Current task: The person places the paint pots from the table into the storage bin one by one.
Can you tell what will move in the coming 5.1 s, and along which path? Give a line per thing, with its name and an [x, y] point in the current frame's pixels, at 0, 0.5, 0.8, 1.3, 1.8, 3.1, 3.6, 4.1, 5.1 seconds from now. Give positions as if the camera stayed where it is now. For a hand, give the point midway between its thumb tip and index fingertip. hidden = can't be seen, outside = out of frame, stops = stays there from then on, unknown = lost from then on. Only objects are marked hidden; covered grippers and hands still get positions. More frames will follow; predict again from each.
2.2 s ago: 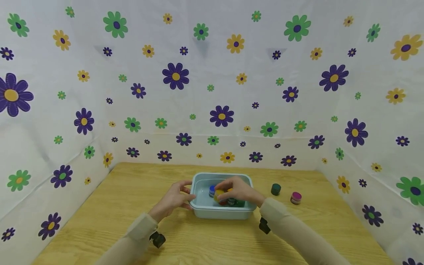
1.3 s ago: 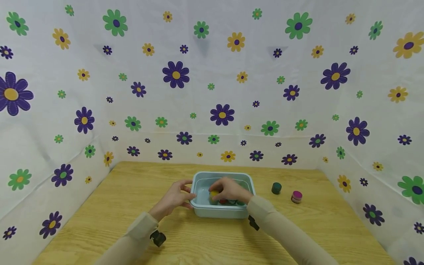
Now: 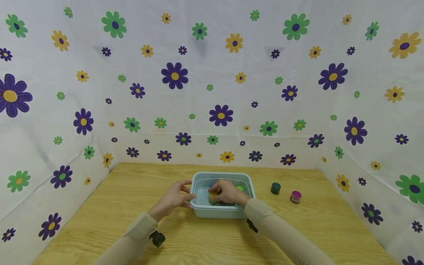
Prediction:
dark teal paint pot: [276, 188] [276, 188] [276, 188] [276, 188] [276, 188] [274, 189] [272, 188] [270, 186] [263, 180]
right hand: [211, 193] [219, 187] [227, 183] [245, 176] [258, 177] [271, 185] [269, 186] [266, 183] [259, 178]

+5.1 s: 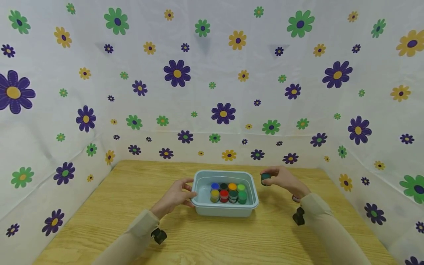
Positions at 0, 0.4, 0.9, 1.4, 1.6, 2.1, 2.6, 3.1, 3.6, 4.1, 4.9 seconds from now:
dark teal paint pot: [266, 179] [257, 177] [245, 175] [233, 177] [227, 177] [213, 181] [207, 182] [206, 183] [206, 185] [206, 188] [206, 189]
right hand: [261, 177] [253, 175] [241, 173] [229, 175] [224, 175] [210, 178] [204, 179] [204, 180] [205, 183] stops

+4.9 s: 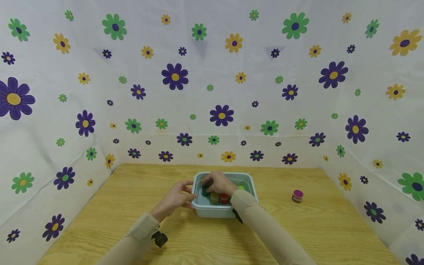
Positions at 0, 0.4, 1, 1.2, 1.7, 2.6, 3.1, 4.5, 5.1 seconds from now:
magenta paint pot: [297, 196] [297, 196] [297, 196] [297, 196] [297, 196] [297, 196] [298, 195] [270, 188] [256, 185]
right hand: [206, 186] [211, 182] [227, 183] [233, 182] [250, 179] [281, 183] [292, 192] [265, 185] [252, 181]

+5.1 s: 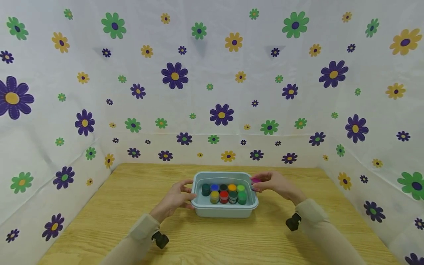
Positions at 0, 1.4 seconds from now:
magenta paint pot: [256, 184] [211, 189]
right hand: [252, 181] [208, 187]

